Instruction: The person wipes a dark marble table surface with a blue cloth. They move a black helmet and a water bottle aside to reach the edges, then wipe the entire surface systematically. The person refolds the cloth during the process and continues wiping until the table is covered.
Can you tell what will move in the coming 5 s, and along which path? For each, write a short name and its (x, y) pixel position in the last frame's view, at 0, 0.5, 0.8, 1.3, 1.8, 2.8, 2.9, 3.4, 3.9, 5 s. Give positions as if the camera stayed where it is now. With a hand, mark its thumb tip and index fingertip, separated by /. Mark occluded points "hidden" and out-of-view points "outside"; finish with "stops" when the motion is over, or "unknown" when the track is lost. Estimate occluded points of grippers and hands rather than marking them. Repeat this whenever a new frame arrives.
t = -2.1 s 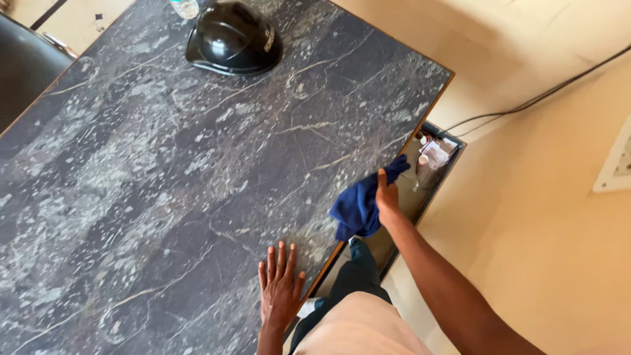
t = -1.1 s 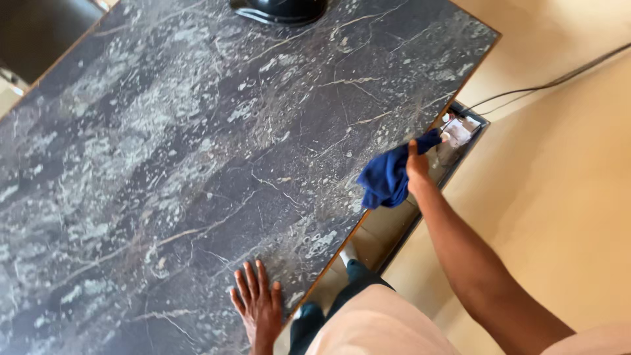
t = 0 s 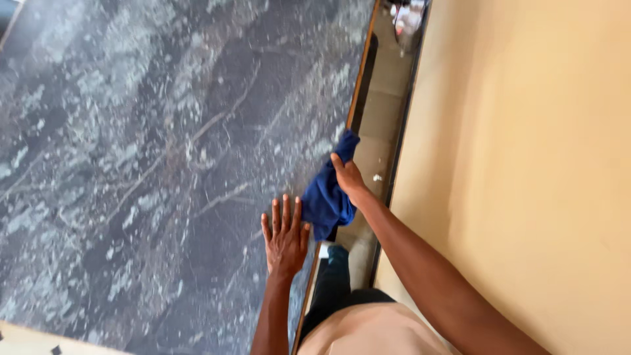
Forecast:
blue cloth: (326, 195) (298, 265) (296, 296) (281, 341) outside outside (170, 350) (149, 329) (103, 304) (57, 276)
left hand: (307, 223)/(297, 199) (260, 327)/(249, 299) (262, 343)/(250, 315) (247, 348)/(238, 317) outside (92, 324)/(98, 293) (65, 296)/(68, 264) (18, 226)/(26, 198) outside/(7, 207) outside
right hand: (333, 155)/(338, 156) (300, 229)/(315, 223) (299, 261)/(313, 253) (280, 307)/(297, 298) outside/(262, 353) outside (198, 353)/(212, 346) (165, 336)/(183, 334) (117, 302)/(127, 302) (63, 279)/(82, 287)

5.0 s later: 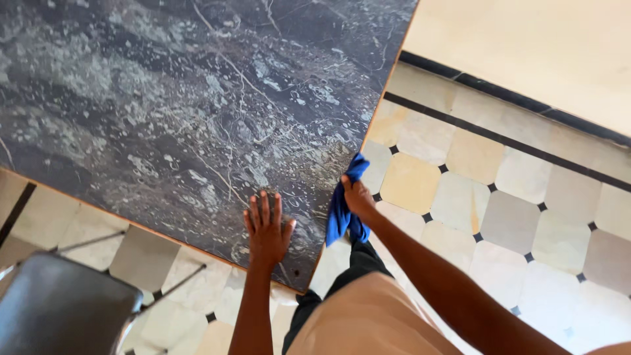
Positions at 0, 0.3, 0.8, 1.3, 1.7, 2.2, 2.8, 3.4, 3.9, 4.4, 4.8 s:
blue cloth: (342, 205) (327, 233) (314, 250) (298, 287) (282, 288) (259, 277) (231, 268) (202, 239) (180, 216) (166, 220) (125, 200)
left hand: (294, 221)/(277, 195) (284, 247)/(277, 219) (279, 277)/(274, 249) (264, 292)/(270, 268) (196, 294)/(208, 273) (163, 283)/(179, 264) (97, 201)/(99, 175) (87, 178)/(96, 155) (60, 151)/(76, 131) (54, 145)/(70, 125) (32, 138)/(47, 121)
right hand: (345, 177)/(353, 186) (329, 204)/(336, 208) (315, 228)/(333, 226) (303, 268)/(306, 268) (298, 275)/(307, 275) (282, 278)/(283, 277) (252, 268)/(253, 270) (218, 236)/(234, 242) (194, 212)/(208, 216) (176, 217)/(191, 225) (135, 191)/(153, 197)

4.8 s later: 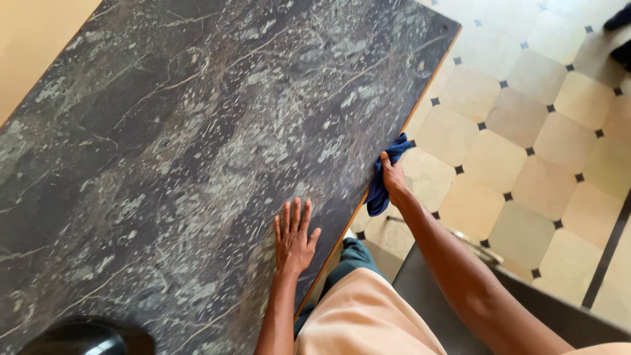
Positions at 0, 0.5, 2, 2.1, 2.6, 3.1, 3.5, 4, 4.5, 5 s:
blue cloth: (384, 177) (341, 257) outside outside outside outside (306, 273) (275, 268) (209, 308) (372, 158)
left hand: (318, 228)/(307, 201) (254, 326)/(240, 300) outside outside outside outside outside outside outside/(129, 350) (158, 348)/(136, 333)
right hand: (384, 152)/(383, 154) (341, 233)/(346, 228) outside outside outside/(237, 353) outside (269, 268)/(289, 240) (251, 286)/(241, 258) (185, 341)/(169, 311) (355, 157)/(356, 128)

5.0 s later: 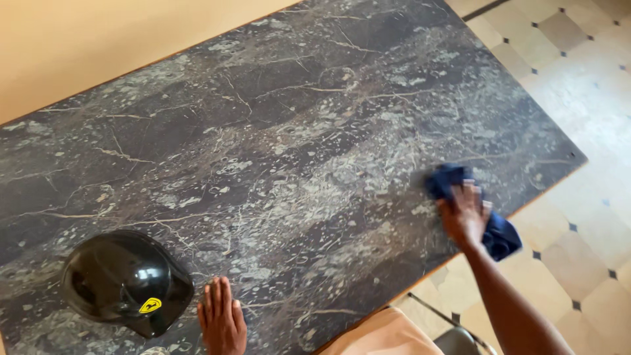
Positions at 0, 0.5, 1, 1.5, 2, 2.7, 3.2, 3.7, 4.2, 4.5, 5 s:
blue cloth: (473, 210) (371, 243) (487, 139) (373, 203) (405, 117) (376, 93) (406, 74) (289, 144) (414, 62) (286, 111) (319, 206)
left hand: (236, 300)/(224, 278) (286, 260)/(264, 246) (290, 253)/(268, 240) (263, 187)/(243, 174) (264, 177)/(248, 161) (255, 169)/(238, 153) (225, 172)/(204, 163) (214, 165)/(196, 150) (192, 143)/(168, 136) (192, 142)/(168, 134) (224, 155)/(202, 143)
right hand: (457, 204)/(467, 180) (374, 278)/(351, 265) (457, 122)/(472, 111) (374, 236)/(352, 221) (365, 128)/(361, 104) (348, 99)/(349, 83) (393, 88)/(390, 76) (292, 173)/(273, 164) (383, 67)/(388, 51) (279, 141)/(261, 127) (317, 246)/(296, 228)

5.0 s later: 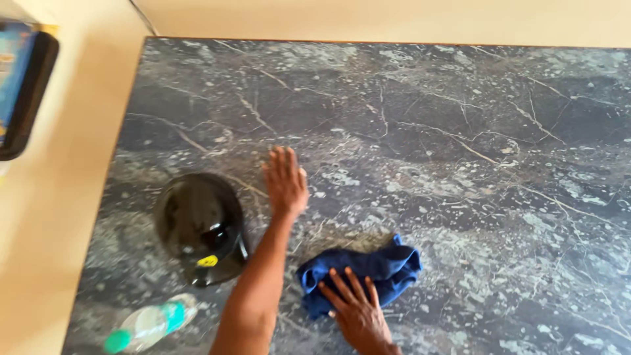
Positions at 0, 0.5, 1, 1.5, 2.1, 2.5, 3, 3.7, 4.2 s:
blue cloth: (359, 276) (370, 308) (363, 354) (316, 320) (312, 284) (298, 275) (297, 229) (296, 320) (424, 340)
black helmet with yellow logo: (201, 227) (198, 232) (357, 249) (378, 236) stops
left hand: (301, 169)/(289, 148) (218, 215)/(171, 192) (392, 262)/(366, 207) outside/(244, 343) (147, 314)/(117, 295) (168, 224)/(146, 204) (151, 211)/(136, 190) (146, 201)/(134, 179) (169, 194)/(154, 175)
right hand: (333, 314)/(323, 284) (335, 333)/(334, 304) outside/(314, 354) (274, 338)/(272, 306) (274, 293)/(274, 262) (263, 282)/(267, 250) (265, 226)/(277, 198) (259, 348)/(261, 312) (377, 318)/(407, 298)

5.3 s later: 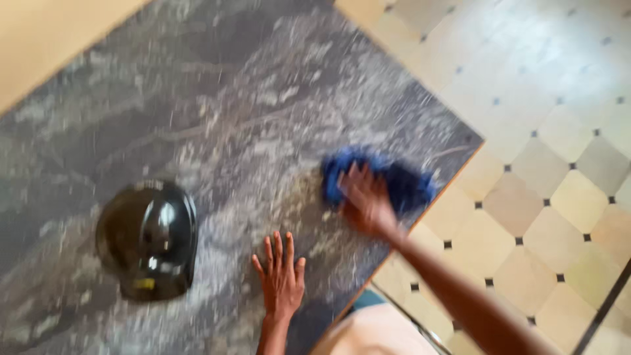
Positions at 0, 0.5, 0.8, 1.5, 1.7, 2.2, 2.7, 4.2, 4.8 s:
blue cloth: (379, 181) (439, 182) (453, 153) (399, 181) (412, 159) (401, 155) (442, 161) (357, 127) (371, 44)
left hand: (302, 262)/(286, 238) (304, 222)/(294, 198) (288, 238)/(278, 215) (387, 192)/(367, 188) (400, 179)/(365, 183) (415, 116)/(393, 109) (451, 127)/(429, 122) (336, 93)/(315, 107) (365, 15)/(346, 18)
right hand: (344, 206)/(343, 176) (414, 207)/(422, 178) (424, 168)/(429, 143) (425, 149)/(408, 162) (433, 116)/(415, 123) (497, 118)/(486, 115) (495, 94)/(482, 91) (371, 41)/(361, 46) (314, 12)/(290, 4)

